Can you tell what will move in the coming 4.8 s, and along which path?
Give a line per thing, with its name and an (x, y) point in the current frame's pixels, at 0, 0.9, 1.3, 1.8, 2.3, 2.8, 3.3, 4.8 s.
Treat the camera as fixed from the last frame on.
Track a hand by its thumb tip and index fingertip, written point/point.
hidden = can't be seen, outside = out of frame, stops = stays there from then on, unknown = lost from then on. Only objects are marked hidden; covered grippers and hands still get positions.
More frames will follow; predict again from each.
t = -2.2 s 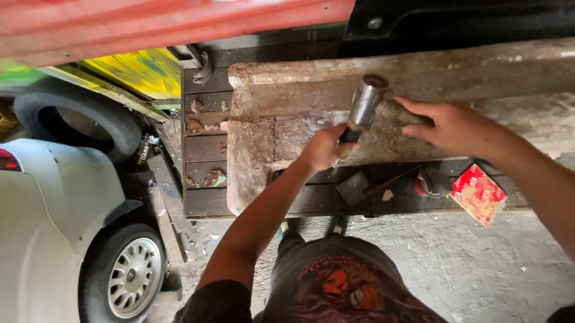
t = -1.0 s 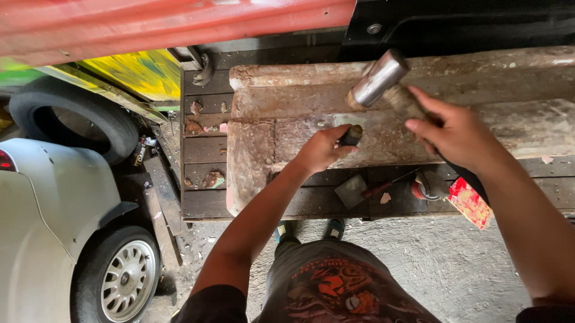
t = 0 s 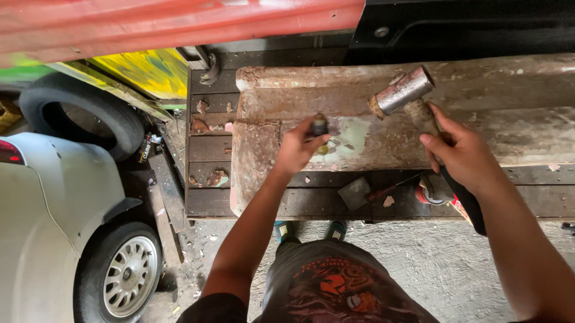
metal-headed hammer with black grip: (422, 118) (390, 168) (386, 164) (402, 150) (409, 144) (411, 112) (412, 37) (412, 69)
black and yellow handled screwdriver: (319, 130) (295, 178) (293, 171) (282, 131) (328, 99) (339, 93) (345, 93) (352, 101)
long rusty car body panel: (415, 117) (426, 117) (427, 118) (415, 109) stops
left hand: (328, 139)/(322, 124) (302, 181)/(294, 172) (302, 175)/(291, 166) (300, 129)/(284, 119) (341, 105)/(331, 84) (345, 104)/(342, 86) (350, 105)/(346, 91) (357, 111)/(358, 92)
right hand: (423, 141)/(429, 105) (385, 172)/(399, 151) (385, 175)/(396, 149) (386, 157)/(402, 146) (388, 149)/(404, 143) (395, 125)/(413, 107) (397, 61)/(395, 48) (406, 74)/(407, 44)

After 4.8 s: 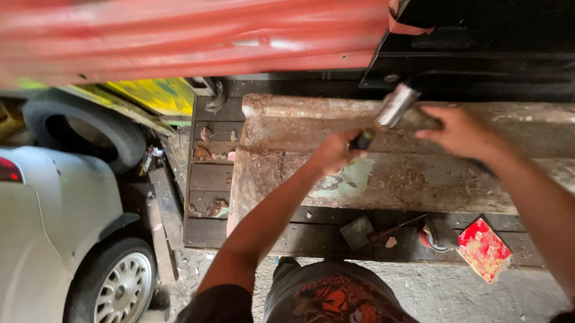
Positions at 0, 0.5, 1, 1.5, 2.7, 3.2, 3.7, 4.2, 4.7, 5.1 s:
metal-headed hammer with black grip: (420, 120) (429, 111) (422, 110) (434, 96) (428, 94) (441, 97) (417, 110) (430, 108) (411, 144) (386, 156)
black and yellow handled screwdriver: (359, 143) (350, 138) (348, 134) (351, 136) (349, 135) (344, 133) (351, 138) (348, 136) (299, 135) (252, 148)
left hand: (364, 154)/(365, 135) (356, 149)/(354, 130) (355, 144)/(352, 125) (356, 146)/(357, 128) (353, 146)/(353, 127) (351, 143)/(348, 120) (355, 148)/(356, 127) (355, 148)/(355, 126) (309, 144)/(303, 130) (262, 153)/(249, 136)
right hand: (414, 125)/(417, 95) (422, 125)/(422, 100) (413, 125)/(412, 100) (415, 119)/(418, 95) (410, 111)/(409, 96) (429, 107)/(427, 87) (411, 119)/(411, 90) (423, 123)/(421, 94) (404, 155)/(405, 128) (380, 166)/(381, 141)

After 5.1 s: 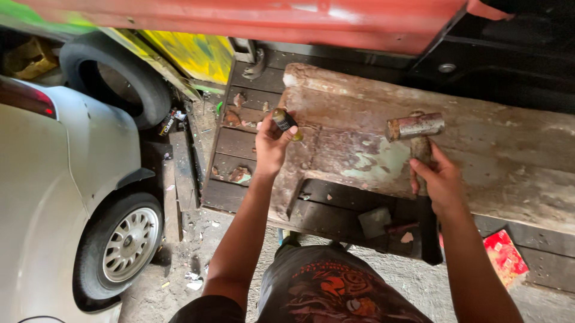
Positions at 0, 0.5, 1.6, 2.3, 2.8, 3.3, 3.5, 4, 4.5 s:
metal-headed hammer with black grip: (420, 153) (380, 167) (369, 183) (315, 197) (316, 205) (329, 203) (324, 207) (311, 201) (320, 203)
black and yellow handled screwdriver: (286, 122) (263, 113) (303, 165) (298, 153) (299, 161) (294, 157) (294, 153) (296, 156) (290, 160)
left hand: (295, 129)/(284, 110) (274, 121)/(265, 102) (296, 166)/(303, 151) (293, 161)/(301, 143) (292, 165)/(304, 150) (289, 164)/(299, 147) (290, 160)/(297, 145) (291, 162)/(299, 144) (285, 166)/(293, 151)
right hand: (412, 162)/(418, 138) (371, 180)/(385, 153) (366, 200)/(369, 168) (319, 210)/(317, 187) (316, 217)/(317, 191) (325, 213)/(331, 186) (322, 220)/(327, 191) (314, 214)/(313, 186) (318, 219)/(324, 190)

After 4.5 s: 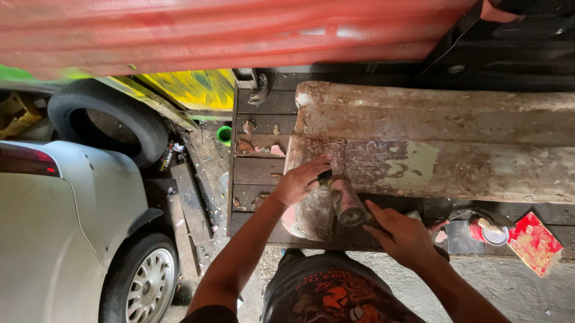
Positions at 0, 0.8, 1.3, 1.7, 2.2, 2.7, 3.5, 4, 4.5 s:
metal-headed hammer with black grip: (367, 215) (392, 199) (405, 183) (407, 173) (407, 169) (409, 172) (405, 176) (403, 179) (400, 182)
black and yellow handled screwdriver: (324, 177) (303, 125) (298, 118) (299, 116) (299, 125) (295, 130) (330, 144) (317, 158) (334, 164)
left hand: (320, 183)/(327, 167) (311, 135)/(308, 119) (305, 127)/(301, 112) (307, 124)/(302, 110) (309, 133)/(306, 118) (305, 139)/(299, 121) (335, 150)/(337, 135) (323, 163)/(326, 148) (329, 171)/(337, 152)
right hand: (367, 231)/(368, 201) (385, 212)/(399, 187) (397, 193)/(410, 167) (399, 183)/(411, 157) (398, 179)/(410, 151) (402, 183)/(412, 155) (397, 187)/(408, 160) (395, 190)/(407, 161) (394, 194)/(406, 165)

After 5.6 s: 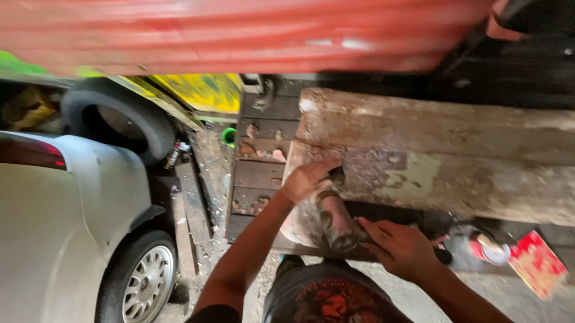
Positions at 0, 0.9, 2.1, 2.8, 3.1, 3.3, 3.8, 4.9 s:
metal-headed hammer with black grip: (358, 231) (405, 211) (370, 214) (349, 247) (359, 260) (366, 261) (370, 241) (328, 210)
black and yellow handled screwdriver: (336, 174) (325, 164) (270, 204) (274, 209) (282, 205) (280, 200) (241, 203) (259, 161)
left hand: (331, 181)/(337, 160) (322, 173)/(326, 152) (279, 213)/(267, 192) (280, 219)/(277, 197) (284, 213)/(286, 198) (283, 209)/(285, 194) (248, 210)/(243, 191) (268, 169)/(264, 154)
right hand: (367, 242)/(359, 213) (399, 225)/(413, 198) (365, 230)/(370, 195) (339, 262)/(353, 228) (348, 274)/(366, 241) (355, 276)/(373, 243) (364, 258)/(374, 220) (316, 223)/(334, 198)

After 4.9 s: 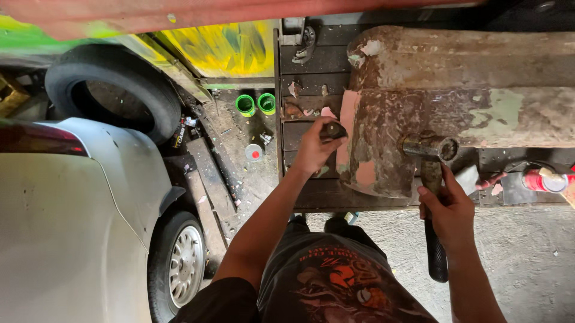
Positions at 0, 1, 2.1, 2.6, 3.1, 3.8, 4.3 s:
metal-headed hammer with black grip: (431, 176) (433, 154) (460, 98) (464, 94) (474, 58) (463, 47) (503, 30)
black and yellow handled screwdriver: (333, 131) (336, 92) (359, 34) (393, 12) (416, 21) (408, 35) (408, 40)
left hand: (345, 139)/(337, 123) (346, 100)/(335, 83) (367, 37)/(354, 17) (401, 26)/outside (414, 37)/(419, 8) (414, 44)/(409, 24) (410, 54)/(413, 29)
right hand: (420, 191)/(436, 163) (423, 169)/(437, 141) (452, 112)/(463, 84) (455, 108)/(466, 80) (466, 72)/(478, 41) (458, 62)/(474, 32) (489, 46)/(512, 9)

